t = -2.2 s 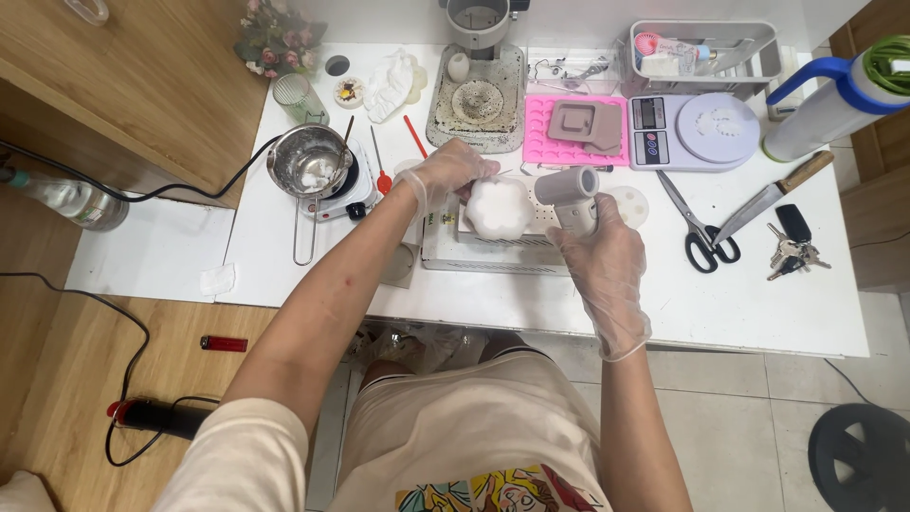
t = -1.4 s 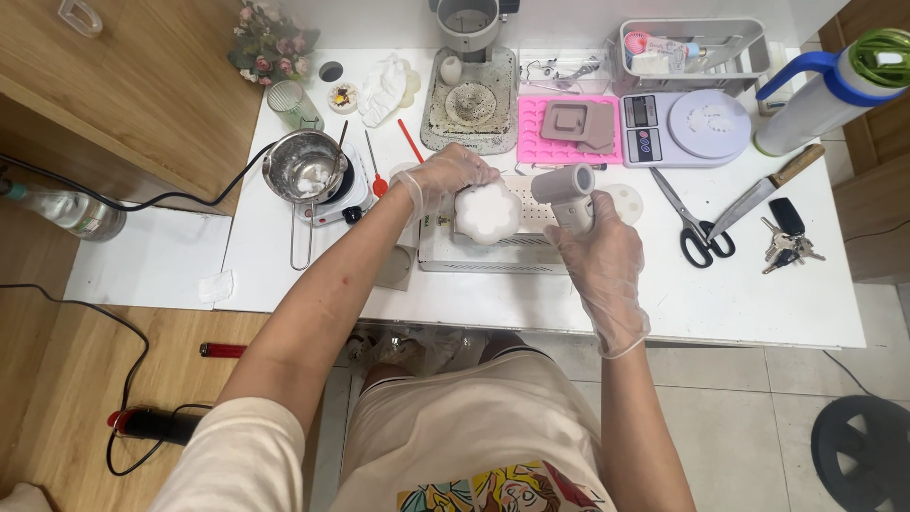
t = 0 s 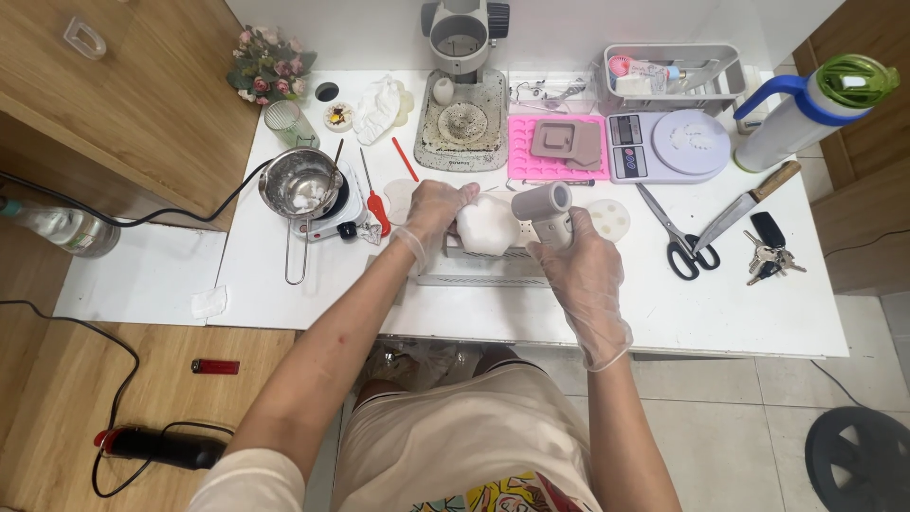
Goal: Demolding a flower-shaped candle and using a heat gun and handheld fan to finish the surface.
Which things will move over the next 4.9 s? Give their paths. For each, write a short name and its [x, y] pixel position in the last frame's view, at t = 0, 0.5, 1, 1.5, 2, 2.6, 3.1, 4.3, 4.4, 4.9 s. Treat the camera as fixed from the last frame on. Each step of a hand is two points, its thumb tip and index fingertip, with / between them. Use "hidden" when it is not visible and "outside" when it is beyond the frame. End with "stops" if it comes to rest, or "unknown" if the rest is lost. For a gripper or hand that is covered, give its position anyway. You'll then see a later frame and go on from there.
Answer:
left hand: [478, 186]/[467, 206] [490, 190]/[484, 206] [462, 189]/[463, 200] [496, 187]/[487, 196] [464, 185]/[458, 201] [500, 188]/[489, 196] [485, 178]/[478, 192] [446, 195]/[450, 209] [446, 204]/[447, 220] [463, 185]/[463, 202]

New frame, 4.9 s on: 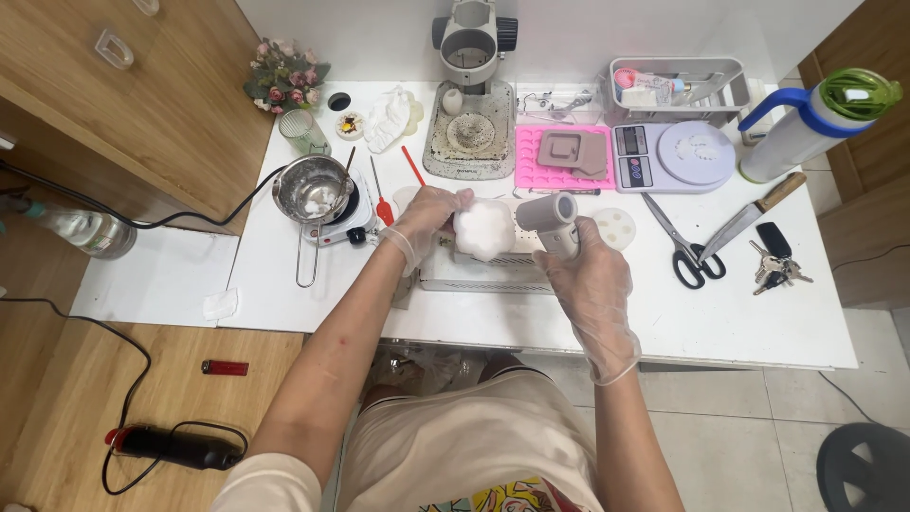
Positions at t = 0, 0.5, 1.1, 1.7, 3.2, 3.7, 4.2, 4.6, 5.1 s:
white flower-shaped silicone mold with candle: [483, 229] [490, 227] [484, 235] [485, 236] [434, 245] [433, 251] [448, 264] [444, 278] [437, 293]
grey handheld fan: [550, 220] [543, 217] [543, 217] [548, 219] [475, 235] [479, 239] [509, 243] [511, 248] [504, 254]
left hand: [471, 193]/[471, 209] [488, 193]/[474, 212] [500, 207]/[499, 174] [497, 204]/[491, 210] [415, 214]/[424, 200] [409, 213]/[424, 202] [411, 227]/[434, 218] [435, 256]/[432, 236] [439, 262]/[446, 252]
right hand: [535, 258]/[567, 219] [530, 251]/[561, 214] [530, 253]/[561, 215] [535, 255]/[566, 217] [470, 268]/[493, 231] [470, 272]/[489, 232] [475, 271]/[490, 236] [467, 275]/[481, 255] [467, 287]/[479, 271]

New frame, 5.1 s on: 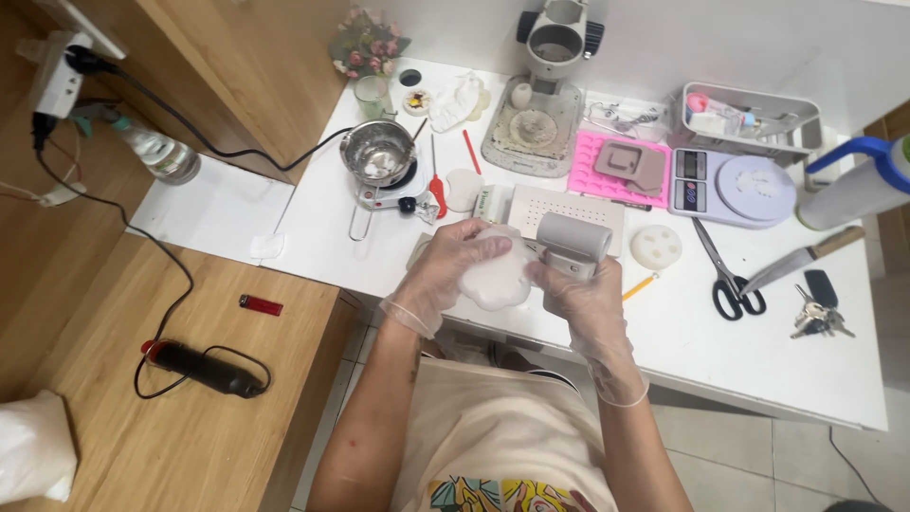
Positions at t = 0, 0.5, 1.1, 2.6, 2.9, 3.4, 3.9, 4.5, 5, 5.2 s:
white flower-shaped silicone mold with candle: [498, 270] [514, 290] [509, 305] [498, 268] [497, 268] [507, 271] [499, 272] [502, 271] [507, 270] [513, 269]
grey handheld fan: [573, 243] [584, 245] [564, 252] [549, 269] [545, 269] [557, 268] [547, 275] [551, 274] [556, 271] [584, 257]
left hand: [506, 241]/[510, 234] [513, 270]/[513, 251] [527, 262]/[527, 269] [515, 217]/[499, 230] [514, 216]/[500, 229] [518, 222]/[507, 228] [516, 223]/[504, 238] [515, 220]/[505, 233] [516, 220]/[508, 237] [516, 221]/[512, 234]
right hand: [531, 268]/[543, 256] [549, 266]/[556, 251] [538, 276]/[538, 251] [545, 289]/[553, 265] [543, 292]/[551, 265] [547, 291]/[558, 262] [543, 297]/[552, 266] [547, 297]/[556, 267] [551, 295]/[560, 265] [557, 281]/[571, 257]

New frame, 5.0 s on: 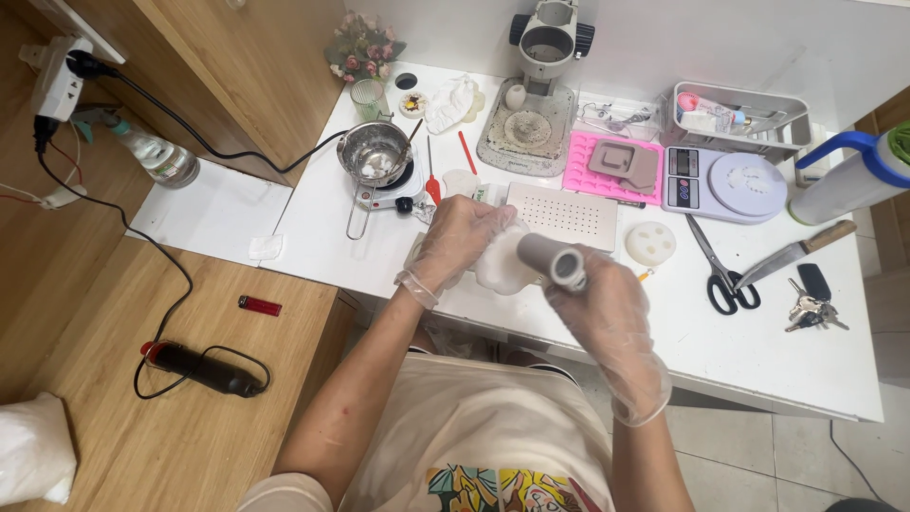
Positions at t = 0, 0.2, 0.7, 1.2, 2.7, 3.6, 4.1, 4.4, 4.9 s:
white flower-shaped silicone mold with candle: [505, 262] [511, 262] [516, 269] [522, 301] [524, 272] [527, 302] [522, 265] [523, 268] [533, 274]
grey handheld fan: [553, 262] [581, 248] [589, 243] [587, 249] [587, 248] [585, 249] [579, 259] [581, 251] [602, 249]
left hand: [513, 211]/[506, 230] [514, 214]/[510, 227] [516, 220]/[530, 229] [547, 279]/[552, 254] [527, 226]/[524, 246] [537, 263]/[536, 272] [533, 226]/[511, 242] [535, 223]/[513, 239] [525, 230]/[533, 239]
right hand: [548, 285]/[557, 256] [554, 272]/[568, 248] [546, 264]/[559, 242] [555, 265]/[559, 245] [548, 274]/[573, 240] [551, 266]/[558, 244] [559, 286]/[578, 255] [555, 277]/[572, 247] [560, 269]/[578, 241]

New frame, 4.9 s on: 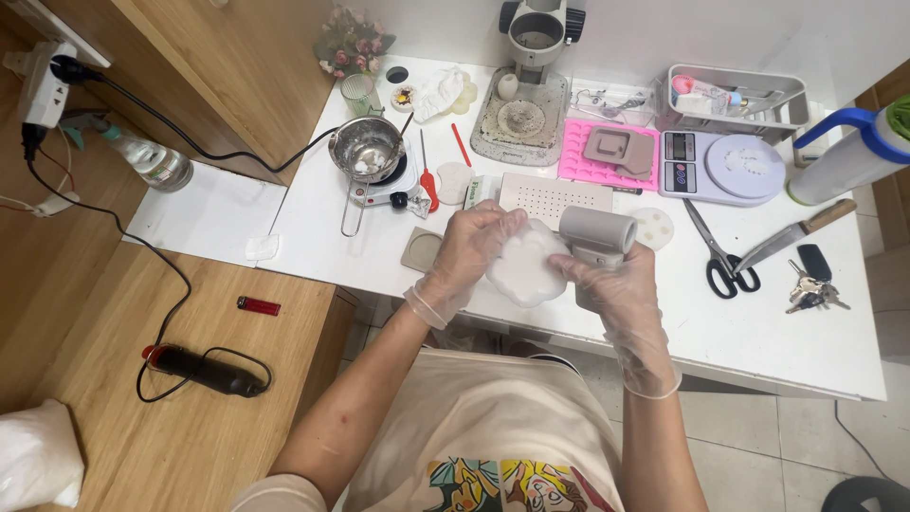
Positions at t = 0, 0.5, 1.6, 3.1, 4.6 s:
white flower-shaped silicone mold with candle: [528, 265] [528, 297] [519, 261] [523, 273] [486, 273]
grey handheld fan: [596, 236] [581, 244] [583, 246] [574, 247] [535, 195]
left hand: [517, 220]/[526, 229] [547, 269]/[551, 263] [525, 222]/[520, 230] [535, 225]/[539, 236] [465, 244]/[468, 260]
right hand: [554, 258]/[571, 229] [554, 257]/[558, 235] [559, 268]/[576, 244] [553, 266]/[570, 242] [539, 226]/[532, 174]

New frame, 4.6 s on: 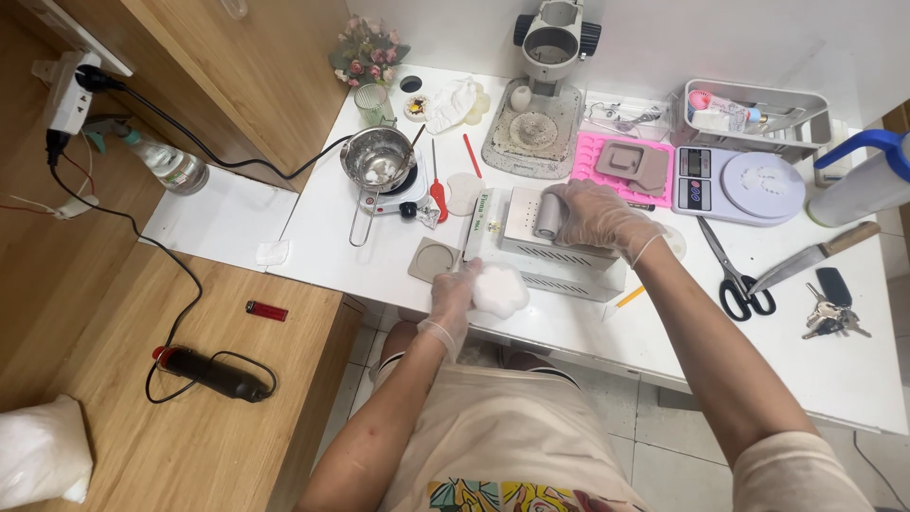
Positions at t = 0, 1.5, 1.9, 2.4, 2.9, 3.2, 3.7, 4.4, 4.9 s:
white flower-shaped silicone mold with candle: [499, 290] [541, 300] [541, 305] [546, 304] [549, 300] [550, 297] [547, 282] [551, 286] [559, 286]
grey handheld fan: [552, 216] [576, 229] stops
left hand: [478, 260]/[481, 276] [539, 302]/[545, 281] [548, 329]/[545, 290] [545, 327]/[546, 287] [553, 327]/[558, 275] [545, 311]/[549, 281] [526, 305]/[526, 301] [522, 304]/[516, 307] [552, 330]/[537, 306]
right hand: [555, 247]/[549, 194] [565, 309]/[562, 268] [557, 304]/[553, 287] [556, 317]/[571, 302] [561, 303]/[581, 302] [562, 307]/[576, 310] [551, 310]/[569, 312] [564, 312]/[569, 312] [580, 311]/[590, 313]

